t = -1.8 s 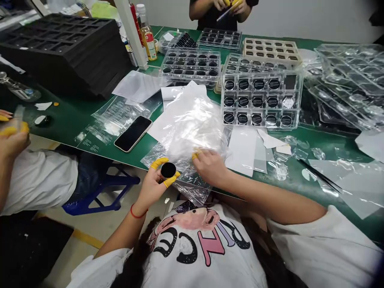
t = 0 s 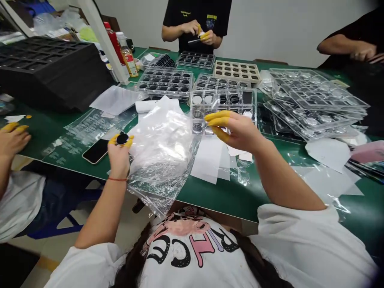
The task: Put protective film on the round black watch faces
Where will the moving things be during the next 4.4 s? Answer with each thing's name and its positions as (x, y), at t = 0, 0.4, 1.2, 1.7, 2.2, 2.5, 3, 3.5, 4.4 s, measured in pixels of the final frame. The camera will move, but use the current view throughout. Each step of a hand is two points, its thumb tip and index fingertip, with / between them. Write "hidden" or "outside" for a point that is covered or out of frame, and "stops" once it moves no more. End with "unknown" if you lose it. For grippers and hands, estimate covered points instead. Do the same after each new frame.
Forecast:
round black watch face: (122, 138) (143, 123) (209, 145) (209, 146) (212, 154) (207, 147) (209, 148) (217, 158) (217, 158)
clear film sheet with printed labels: (191, 128) (237, 186) (229, 168) (223, 186) (222, 183) stops
small printed protective film: hidden hidden hidden hidden hidden hidden (226, 153) (218, 158) (217, 158)
left hand: (133, 140)/(119, 135) (157, 130)/(143, 112) (217, 156)/(208, 137) (219, 152)/(209, 141) (216, 163)/(214, 148) (216, 154)/(207, 143) (218, 154)/(208, 144) (222, 166)/(220, 152) (221, 167)/(220, 151)
right hand: (216, 129)/(209, 129) (327, 150)/(285, 150) (254, 149)/(252, 141) (231, 198)/(231, 201) (230, 152)/(225, 148) (228, 157)/(226, 150) (231, 156)/(232, 157) (220, 152)/(221, 155) (220, 153)/(221, 154)

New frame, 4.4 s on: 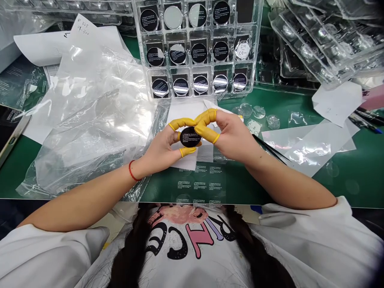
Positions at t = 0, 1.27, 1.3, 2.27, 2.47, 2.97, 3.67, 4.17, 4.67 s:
small white and orange scraper: hidden (249, 103) (245, 102) (192, 132) (192, 143) (206, 127) (189, 137) (192, 119) (191, 132)
right hand: (194, 128)/(197, 130) (243, 112)/(248, 113) (244, 109)/(246, 109) (200, 130)/(191, 130) (200, 141)/(191, 143) (210, 128)/(208, 127) (198, 140)/(192, 138) (195, 122)/(192, 121) (199, 132)/(193, 131)

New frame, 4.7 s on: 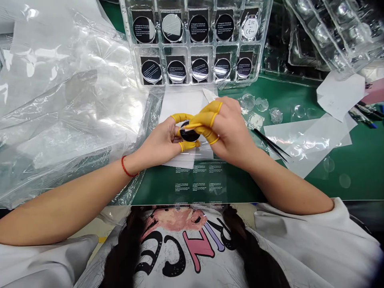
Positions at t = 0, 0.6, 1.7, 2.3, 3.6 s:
round black watch face: (190, 132) (187, 127) outside outside outside
round black watch face: (250, 28) (250, 28) (250, 28) (254, 23) (184, 131)
small white and orange scraper: (189, 126) (191, 143) (239, 117) stops
small printed protective film: (190, 132) (187, 127) outside outside outside
left hand: (200, 148)/(196, 121) (192, 145)/(191, 117) (186, 126)/(184, 111) (190, 122)/(188, 116) (194, 143)/(188, 117)
right hand: (198, 126)/(191, 125) (204, 140)/(195, 140) outside (250, 25)/(250, 22) (246, 98)/(243, 94)

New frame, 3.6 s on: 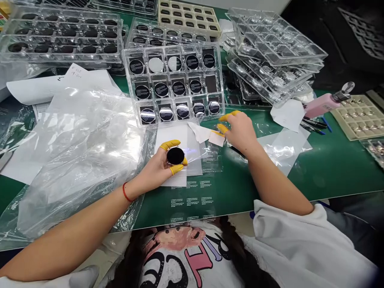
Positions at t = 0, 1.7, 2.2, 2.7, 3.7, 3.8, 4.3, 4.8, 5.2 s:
round black watch face: (175, 156) (175, 148) (175, 148) (179, 151) (178, 154) (176, 154) (180, 156) (182, 157) (179, 156)
white wiping cloth: (200, 132) hidden hidden (249, 121) (184, 165) (186, 158) (173, 170) (180, 157) (180, 159)
left hand: (184, 164)/(178, 145) (187, 155)/(169, 141) (186, 156)/(172, 142) (189, 160)/(177, 143) (189, 167)/(179, 145) (188, 164)/(178, 145) (188, 171)/(183, 148) (191, 168)/(184, 148) (189, 167)/(181, 147)

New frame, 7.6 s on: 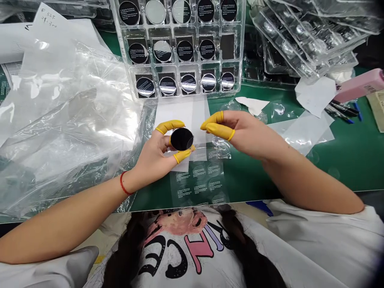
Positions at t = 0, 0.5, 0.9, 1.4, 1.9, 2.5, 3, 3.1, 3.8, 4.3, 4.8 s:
round black watch face: (182, 139) (177, 132) (180, 137) (177, 134) (180, 136) (183, 140) (184, 141) (185, 142) (187, 145) stops
small printed protective film: (196, 138) (197, 151) (199, 150) (199, 140) (193, 150) (189, 143) stops
left hand: (193, 152)/(181, 126) (194, 143)/(178, 121) (195, 150)/(182, 126) (193, 148)/(179, 122) (192, 149)/(179, 123) (192, 153)/(184, 129) (193, 155)/(185, 129) (194, 155)/(186, 130) (193, 158)/(190, 132) stops
right hand: (201, 131)/(200, 134) (202, 152)/(204, 148) (209, 150)/(206, 155) (207, 144)/(208, 140) (204, 146)/(205, 151) (208, 132)/(206, 126) (196, 142)/(201, 142) (198, 140)/(204, 142) (190, 137)/(194, 140) stops

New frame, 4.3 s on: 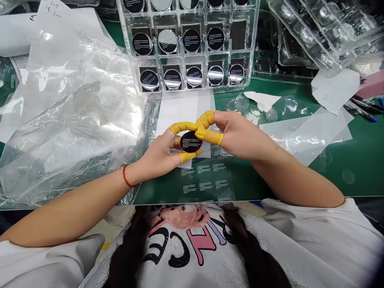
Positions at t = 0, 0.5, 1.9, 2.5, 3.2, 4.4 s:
small white and orange scraper: hidden hidden hidden (234, 121) (191, 138) (191, 146)
right hand: (195, 134)/(196, 136) (195, 135)/(197, 136) (200, 128)/(201, 128) (234, 125)/(236, 119) (196, 144)/(192, 139) (201, 142)/(189, 146)

